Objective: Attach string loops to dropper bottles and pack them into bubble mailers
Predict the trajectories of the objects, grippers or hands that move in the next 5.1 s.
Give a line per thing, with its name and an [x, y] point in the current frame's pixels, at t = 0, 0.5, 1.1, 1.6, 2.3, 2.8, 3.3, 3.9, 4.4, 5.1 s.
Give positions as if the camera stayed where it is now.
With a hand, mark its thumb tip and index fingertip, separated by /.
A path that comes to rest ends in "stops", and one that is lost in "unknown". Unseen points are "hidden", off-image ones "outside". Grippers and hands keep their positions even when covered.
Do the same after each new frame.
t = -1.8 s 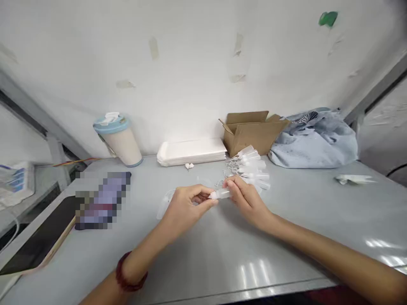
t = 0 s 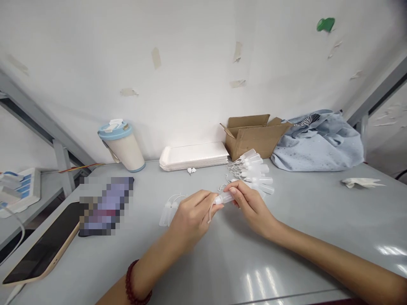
translucent dropper bottle: [224, 197] [227, 201] [221, 197] [226, 198] [233, 196] [229, 199] [227, 194] [231, 209] [234, 215] [234, 215]
left hand: [220, 204]/[223, 204] [219, 194]/[216, 218] [219, 200]/[214, 218] [217, 196]/[213, 213] [216, 202]/[212, 211] [216, 203]/[215, 209] [191, 179]/[193, 181] [196, 179]/[197, 172] [200, 181]/[203, 176] [200, 180]/[202, 179]
right hand: [233, 188]/[225, 195] [231, 200]/[222, 196] [230, 193]/[223, 198] [223, 204]/[222, 196] [224, 202]/[221, 196] [225, 197]/[231, 209] [226, 193]/[234, 197] [236, 183]/[241, 186] [235, 184]/[241, 185] [236, 184]/[239, 181]

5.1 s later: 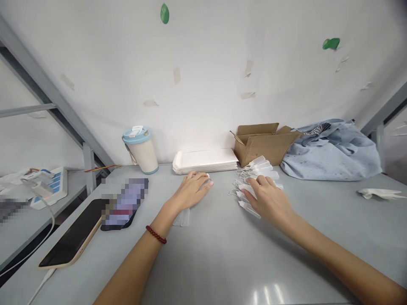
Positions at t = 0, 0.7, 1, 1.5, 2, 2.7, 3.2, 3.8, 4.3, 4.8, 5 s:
translucent dropper bottle: [185, 218] [185, 218] [185, 218] [192, 215] [224, 196] [242, 193] [238, 204] [238, 203] [240, 205] [242, 205] [245, 207]
small white bottle cap: hidden [194, 182] [190, 181] [185, 177] [204, 182] [224, 192] [227, 196] [226, 197] [230, 202] [229, 202] [233, 207]
left hand: [212, 184]/[213, 184] [192, 183]/[199, 182] [188, 184]/[193, 180] [185, 180]/[188, 175] [207, 182]/[207, 180] [222, 188]/[228, 190] [226, 194]/[227, 201] [226, 199]/[230, 198] [230, 202]/[228, 209] [233, 208]/[232, 211] [234, 208]/[231, 224]
right hand: [246, 190]/[249, 187] [240, 196]/[240, 193] [220, 227]/[213, 217] [201, 225]/[190, 218] [231, 214]/[220, 205] [252, 196]/[249, 202] [245, 202]/[244, 208] [245, 199]/[242, 205] [247, 198]/[243, 206] [248, 195]/[245, 205] [248, 194]/[245, 205]

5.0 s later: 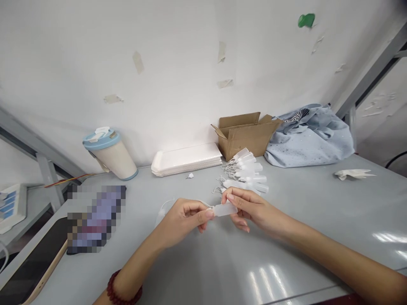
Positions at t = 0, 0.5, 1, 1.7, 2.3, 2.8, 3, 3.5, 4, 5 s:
translucent dropper bottle: [224, 209] [224, 208] [222, 203] [223, 204] [223, 202] [225, 209] [223, 208] [230, 179] [241, 174] [238, 181]
small white bottle cap: [211, 211] [212, 212] [210, 207] [211, 207] [212, 204] [214, 209] [212, 208] [220, 178] [232, 171] hidden
small white bottle cap: [191, 175] [191, 175] [191, 175] [191, 175] [191, 175] [191, 175] [191, 175] [191, 175] [193, 179] [162, 176]
left hand: [214, 211]/[212, 228] [219, 219]/[216, 221] [217, 211]/[214, 217] [213, 201]/[216, 223] [213, 205]/[218, 223] [213, 206]/[208, 230] [214, 210]/[213, 224] [199, 194]/[200, 190] [194, 179]/[197, 181] [166, 176]/[164, 175]
right hand: [227, 194]/[226, 206] [227, 192]/[225, 205] [222, 209]/[220, 203] [226, 206]/[219, 200] [226, 204]/[219, 200] [228, 211]/[217, 205] [227, 208]/[220, 211] [234, 184]/[227, 180] [241, 175]/[234, 170] [136, 261]/[153, 215]

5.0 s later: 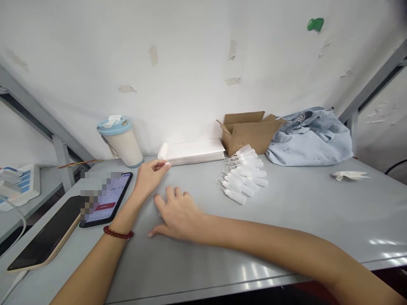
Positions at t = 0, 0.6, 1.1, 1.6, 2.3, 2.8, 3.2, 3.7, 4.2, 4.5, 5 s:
translucent dropper bottle: hidden [196, 210] [218, 184] [216, 190] [215, 194] [216, 190] [211, 183] [211, 184] [212, 186] [213, 188] [214, 191]
small white bottle cap: [167, 164] [173, 165] [197, 191] [206, 186] [208, 192] [209, 188] [202, 182] [204, 184] [205, 185] [207, 187] hidden
left hand: [171, 164]/[169, 164] [178, 165]/[176, 166] [201, 194]/[202, 198] [209, 190]/[209, 188] [210, 197]/[209, 193] [212, 192]/[213, 193] [204, 180]/[201, 197] [208, 187]/[208, 195] [207, 183]/[207, 202] [210, 189]/[205, 207] [208, 185]/[201, 206]
right hand: [142, 235]/[158, 198] [198, 212]/[191, 213] [213, 183]/[207, 183] [213, 182]/[211, 186] [213, 179]/[216, 196] [214, 173]/[222, 188] [212, 185]/[214, 183] [216, 176]/[219, 189] [214, 190]/[210, 186] [215, 182]/[215, 196] [211, 194]/[210, 190]

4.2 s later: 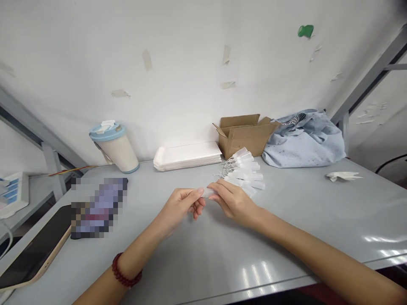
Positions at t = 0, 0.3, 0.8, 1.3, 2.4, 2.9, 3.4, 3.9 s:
translucent dropper bottle: [209, 192] [211, 194] [211, 197] [218, 204] [223, 196] [224, 194] [225, 196] [221, 198]
small white bottle cap: [203, 193] [204, 194] hidden hidden [218, 198] [219, 197] [220, 198] hidden
left hand: [204, 189]/[204, 209] [207, 196]/[202, 214] [205, 192]/[198, 214] [213, 202]/[203, 226] [210, 216]/[212, 203] unknown
right hand: [212, 196]/[207, 192] [212, 188]/[212, 202] [208, 201]/[207, 196] [210, 193]/[220, 217] [221, 184]/[237, 200] [224, 183]/[239, 199] [227, 190]/[226, 196] [222, 188]/[229, 199]

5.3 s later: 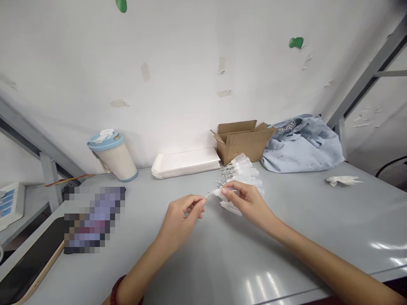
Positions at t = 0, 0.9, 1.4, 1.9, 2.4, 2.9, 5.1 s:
translucent dropper bottle: [223, 192] [224, 198] [224, 199] [223, 201] [222, 205] [222, 206] [189, 197]
small white bottle cap: [216, 192] [215, 198] [216, 199] [215, 202] [214, 205] [214, 206] [187, 203]
left hand: [206, 202]/[209, 207] [205, 200]/[208, 213] [205, 199]/[209, 213] [206, 202]/[208, 216] [207, 206]/[208, 221] [208, 206]/[209, 223] unknown
right hand: [222, 190]/[221, 196] [221, 195]/[219, 203] [221, 195]/[220, 202] [220, 199]/[220, 206] [219, 202]/[219, 210] [218, 203]/[218, 210] [241, 188]/[236, 184]

